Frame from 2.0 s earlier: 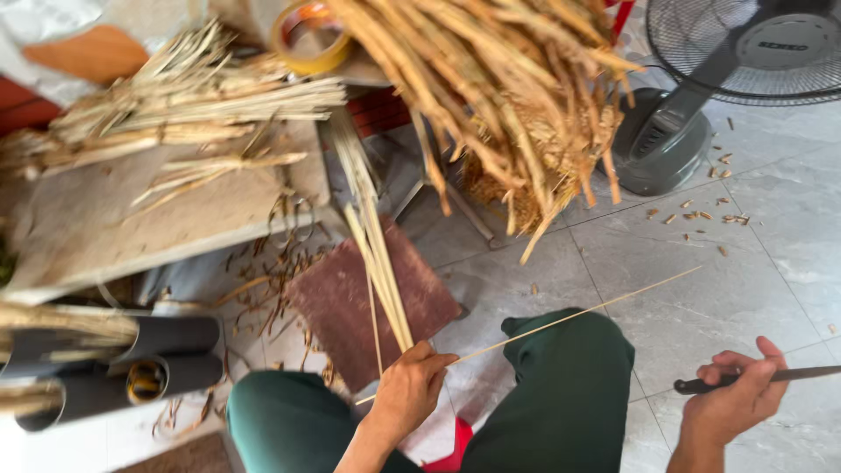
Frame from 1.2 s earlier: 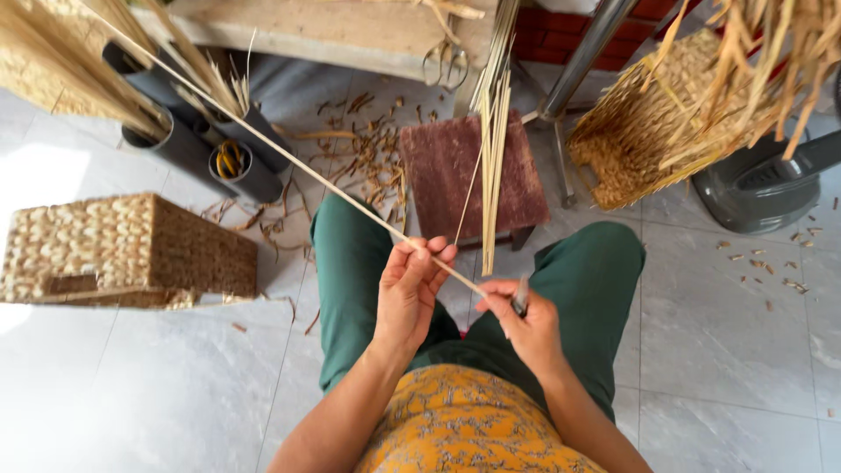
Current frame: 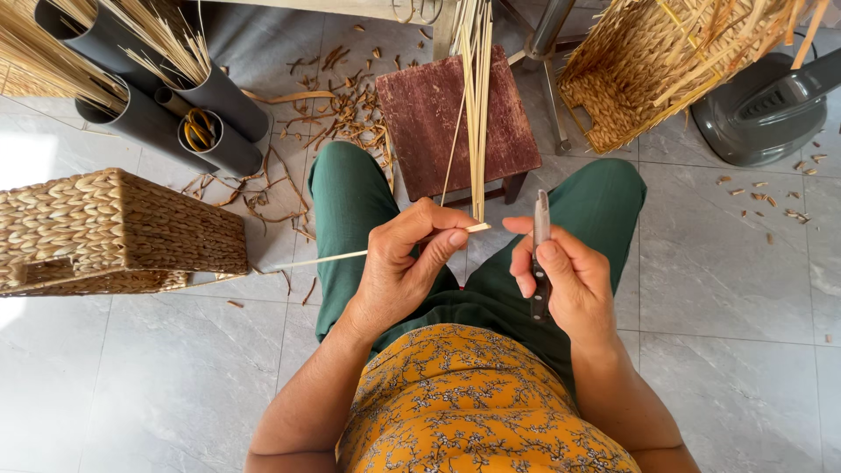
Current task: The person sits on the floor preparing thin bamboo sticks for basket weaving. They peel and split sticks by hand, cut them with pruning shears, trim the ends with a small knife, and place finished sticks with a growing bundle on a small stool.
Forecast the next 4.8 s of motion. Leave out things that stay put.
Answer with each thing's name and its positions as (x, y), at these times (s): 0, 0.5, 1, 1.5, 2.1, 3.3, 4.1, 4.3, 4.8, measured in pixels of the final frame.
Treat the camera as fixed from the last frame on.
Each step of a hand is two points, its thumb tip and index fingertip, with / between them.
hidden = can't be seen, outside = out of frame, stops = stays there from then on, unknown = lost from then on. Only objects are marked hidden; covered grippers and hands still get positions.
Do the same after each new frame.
small black-handled knife: (540, 256) (479, 321) (519, 308) (509, 313) (511, 313) (509, 311) (507, 291) (493, 276) (501, 278)
long thin bamboo stick: (355, 255) (370, 243) (367, 238) (367, 231) (362, 221) (356, 230) (352, 235) (361, 238) (373, 237)
left hand: (465, 234)/(469, 225) (450, 250)/(452, 242) (457, 262)/(459, 250) (464, 274)/(462, 259) (459, 276)/(460, 258) (471, 285)/(470, 270) (460, 272)/(460, 265) (470, 264)/(467, 255) (458, 258)/(453, 252)
right hand: (544, 243)/(513, 226) (473, 323)/(451, 296) (543, 298)/(490, 244) (521, 296)/(480, 257) (524, 298)/(483, 265) (525, 303)/(495, 278) (512, 285)/(486, 261) (504, 270)/(482, 250) (514, 268)/(488, 247)

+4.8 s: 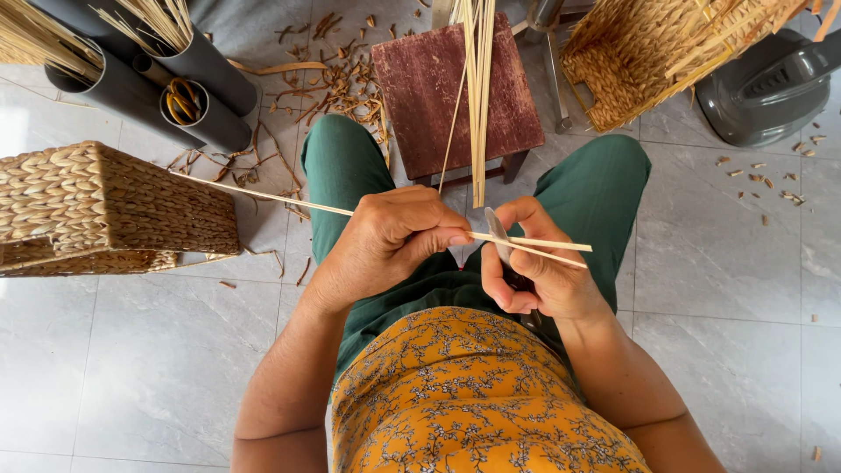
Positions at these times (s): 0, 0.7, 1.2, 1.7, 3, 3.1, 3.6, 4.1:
small black-handled knife: (509, 260) (539, 267) (468, 245) (559, 123) (576, 109) (569, 114) (529, 127) (596, 89)
long thin bamboo stick: (374, 217) (530, 189) (501, 131) (535, 164) (529, 166) (520, 174) (475, 203) (461, 227)
left hand: (465, 240)/(460, 233) (481, 292)/(467, 281) (451, 274)/(432, 294) (431, 331)/(404, 344) (423, 289)/(431, 297) (421, 287)/(432, 290) (461, 228)/(475, 228) (429, 269)/(442, 268)
right hand: (523, 250)/(495, 228) (534, 274)/(547, 234) (459, 254)/(481, 217) (554, 141)/(561, 108) (573, 127)/(581, 99) (563, 134)/(570, 105) (531, 146)/(533, 115) (592, 110)/(598, 82)

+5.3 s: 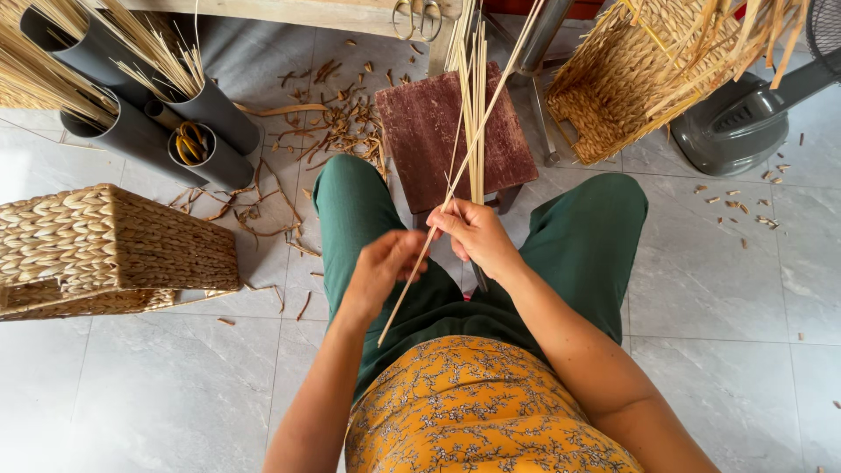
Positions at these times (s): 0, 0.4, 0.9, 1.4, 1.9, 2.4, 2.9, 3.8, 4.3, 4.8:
small black-handled knife: (474, 267) (458, 266) (457, 262) (470, 251) (469, 261) (475, 267) (497, 212) (534, 254) (536, 261) (528, 289)
long thin bamboo stick: (460, 175) (434, 185) (398, 195) (371, 179) (368, 186) (417, 170) (415, 151) (364, 173) (382, 247) (411, 291)
thin split bamboo strip: hidden hidden (418, 175) (395, 167) (392, 167) (421, 142) (464, 105) (468, 124) stops
left hand: (409, 240)/(424, 241) (418, 270)/(432, 270) (405, 269)/(418, 269) (390, 263)/(406, 264) (389, 263)/(405, 264) (427, 212)/(436, 214) (440, 194)/(442, 185) (451, 214)/(462, 217) (505, 258)/(518, 229) (479, 249)/(493, 222)
right hand: (437, 215)/(433, 224) (425, 225)/(421, 236) (429, 229)/(422, 235) (446, 226)/(438, 230) (442, 236)/(433, 240) (456, 230)/(442, 238) (475, 195)/(469, 201) (506, 249)/(497, 247) (514, 259)/(514, 246) (540, 266)/(504, 220)

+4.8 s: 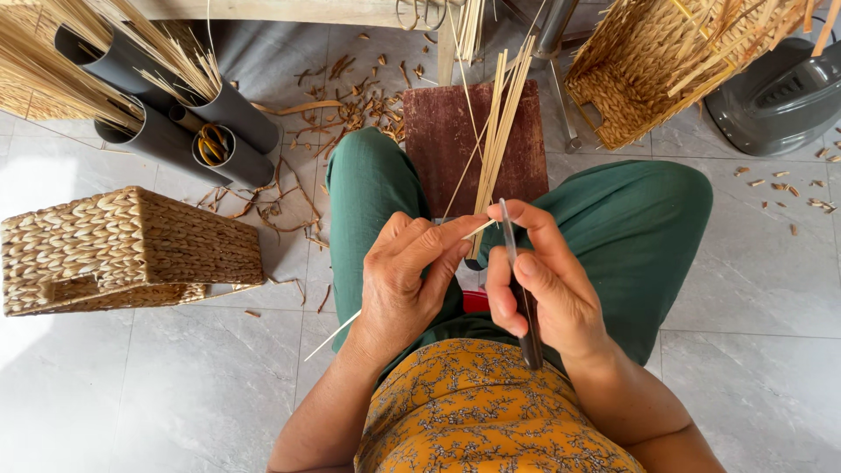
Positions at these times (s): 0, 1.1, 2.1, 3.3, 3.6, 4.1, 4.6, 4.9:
small black-handled knife: (519, 282) (486, 306) (490, 307) (482, 287) (484, 282) (477, 280) (468, 281) (477, 272)
long thin bamboo stick: (398, 285) (372, 305) (375, 305) (407, 273) (413, 264) (426, 253) (439, 239) (444, 234)
left hand: (468, 242)/(479, 214) (449, 250)/(449, 228) (450, 255)/(456, 233) (444, 253)/(445, 238) (436, 258)/(441, 236) (434, 256)/(439, 235) (436, 250)/(439, 235) (426, 253)/(435, 235)
right hand: (529, 259)/(496, 212) (500, 278)/(468, 233) (501, 278)/(471, 241) (483, 252)/(457, 226) (486, 245)/(460, 222) (481, 245)/(456, 220) (467, 245)/(444, 229) (481, 239)/(455, 221)

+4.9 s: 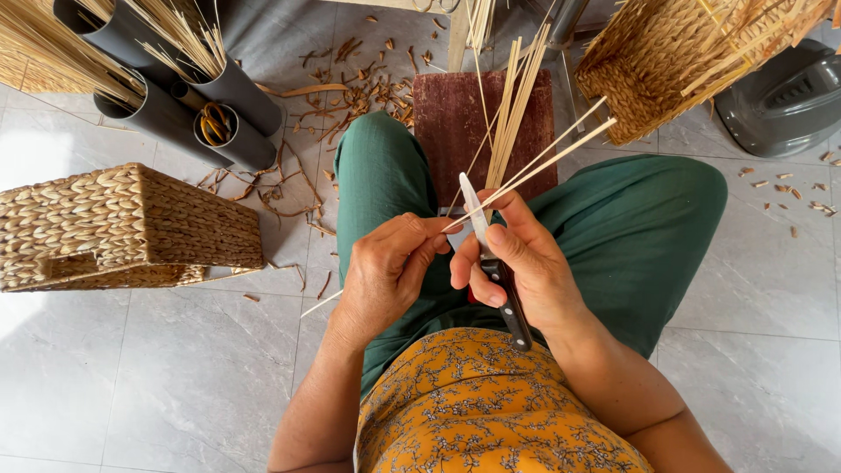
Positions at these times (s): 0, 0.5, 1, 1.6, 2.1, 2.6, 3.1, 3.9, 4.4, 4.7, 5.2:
small black-handled knife: (493, 260) (483, 255) (445, 250) (497, 205) (493, 207) (494, 215) (521, 205) (515, 211) (512, 213) (495, 224) (498, 216)
long thin bamboo stick: (460, 221) (503, 212) (462, 180) (497, 195) (499, 201) (488, 223) (500, 229) (496, 236) (497, 237) (485, 243) (471, 267)
left hand: (440, 239)/(450, 221) (412, 227)/(407, 208) (421, 280)/(436, 290) (443, 301)/(451, 317) (435, 286)/(459, 290) (454, 278)/(466, 293) (442, 312)/(457, 317) (462, 274)/(476, 295) (450, 276)/(472, 291) (472, 246)/(487, 272) (456, 276)/(470, 301)
right hand: (499, 227)/(472, 208) (493, 229)/(468, 203) (441, 263)/(454, 223) (485, 221)/(498, 178) (488, 220)/(497, 185) (494, 229)/(494, 193) (522, 217)/(521, 186) (519, 224)/(517, 197) (513, 227)/(511, 200) (499, 237)/(495, 213) (502, 230)/(502, 212)

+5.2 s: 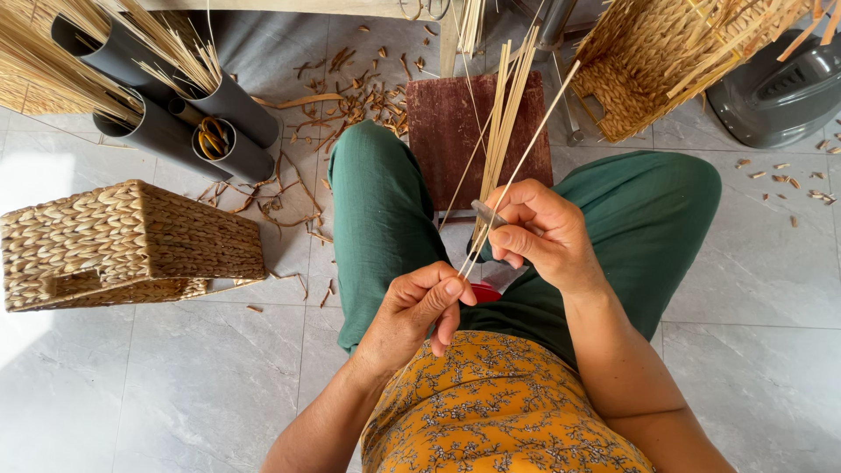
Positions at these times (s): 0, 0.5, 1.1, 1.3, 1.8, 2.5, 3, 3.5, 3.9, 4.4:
small black-handled knife: (491, 218) (480, 221) (486, 215) (482, 212) (542, 205) (493, 256) (549, 185) (526, 181) (516, 199) (504, 169)
long thin bamboo stick: (467, 269) (458, 273) (458, 274) (457, 273) (461, 289) (445, 168) (506, 177) (381, 125) (409, 64) (427, 73)
left hand: (453, 279)/(467, 303) (453, 257)/(472, 279) (453, 274)/(470, 289) (448, 276)/(465, 289) (449, 295)/(461, 308) (443, 231)/(447, 245) (444, 278)/(459, 274) (378, 151)/(392, 144) (413, 68)/(421, 66) (432, 88)/(423, 78)
right hand: (496, 231)/(495, 215) (485, 237)/(480, 216) (490, 228)/(487, 211) (488, 227)/(483, 211) (538, 184)/(532, 170) (459, 234)/(448, 214) (529, 150)/(522, 156) (502, 154)/(487, 154) (492, 168)/(479, 169) (487, 173)/(492, 160)

